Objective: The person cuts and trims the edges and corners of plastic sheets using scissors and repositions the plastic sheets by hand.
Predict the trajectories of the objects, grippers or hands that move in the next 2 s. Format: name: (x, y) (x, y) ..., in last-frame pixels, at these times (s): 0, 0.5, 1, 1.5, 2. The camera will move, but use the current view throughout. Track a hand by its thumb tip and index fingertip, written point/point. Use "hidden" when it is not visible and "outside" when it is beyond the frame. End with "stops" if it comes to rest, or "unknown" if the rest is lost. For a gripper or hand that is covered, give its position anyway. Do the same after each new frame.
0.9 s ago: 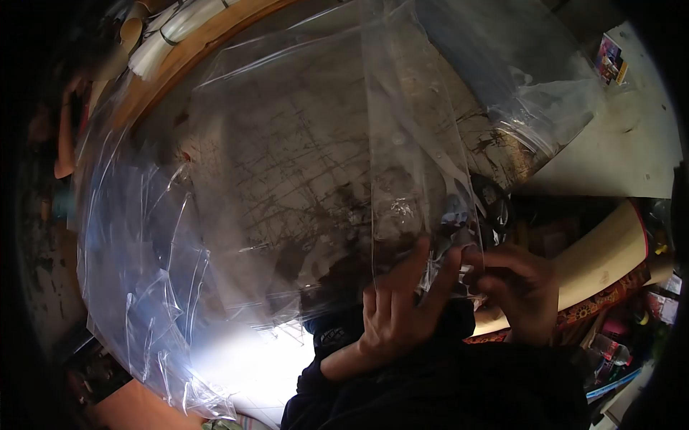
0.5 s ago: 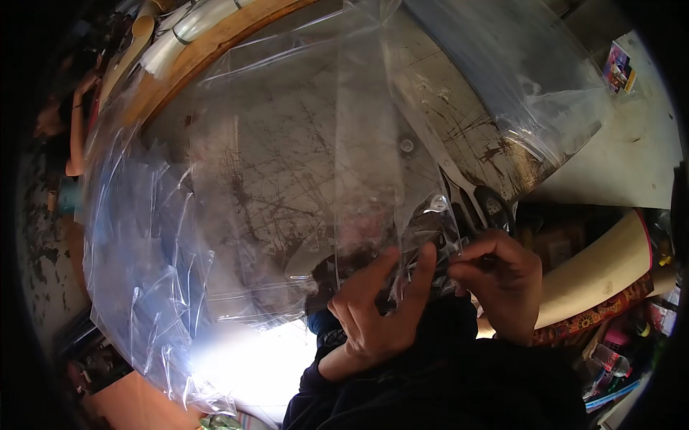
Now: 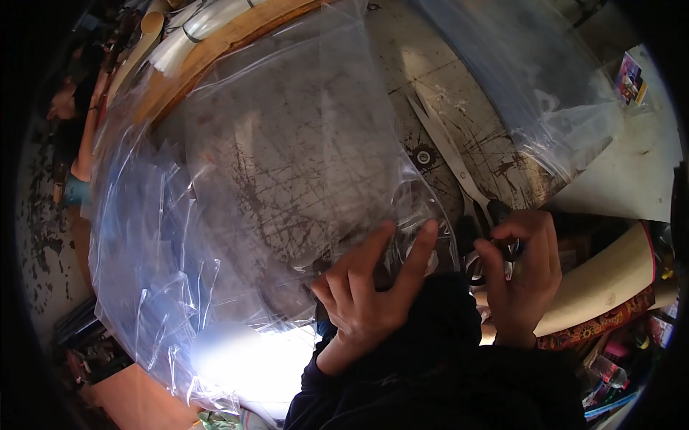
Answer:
clear plastic sheet: (301, 167) (310, 158) (314, 161) stops
large black-handled scissors: (467, 184) (493, 247) (467, 295) (462, 295) (459, 293)
left hand: (409, 251)/(418, 228) (411, 250)/(428, 230) (430, 242)/(417, 245) (420, 247)/(431, 235) (409, 247)/(442, 225)
right hand: (472, 245)/(494, 222) (473, 332)/(474, 264) (434, 382)/(432, 312) (433, 376)/(436, 315) (428, 374)/(433, 313)

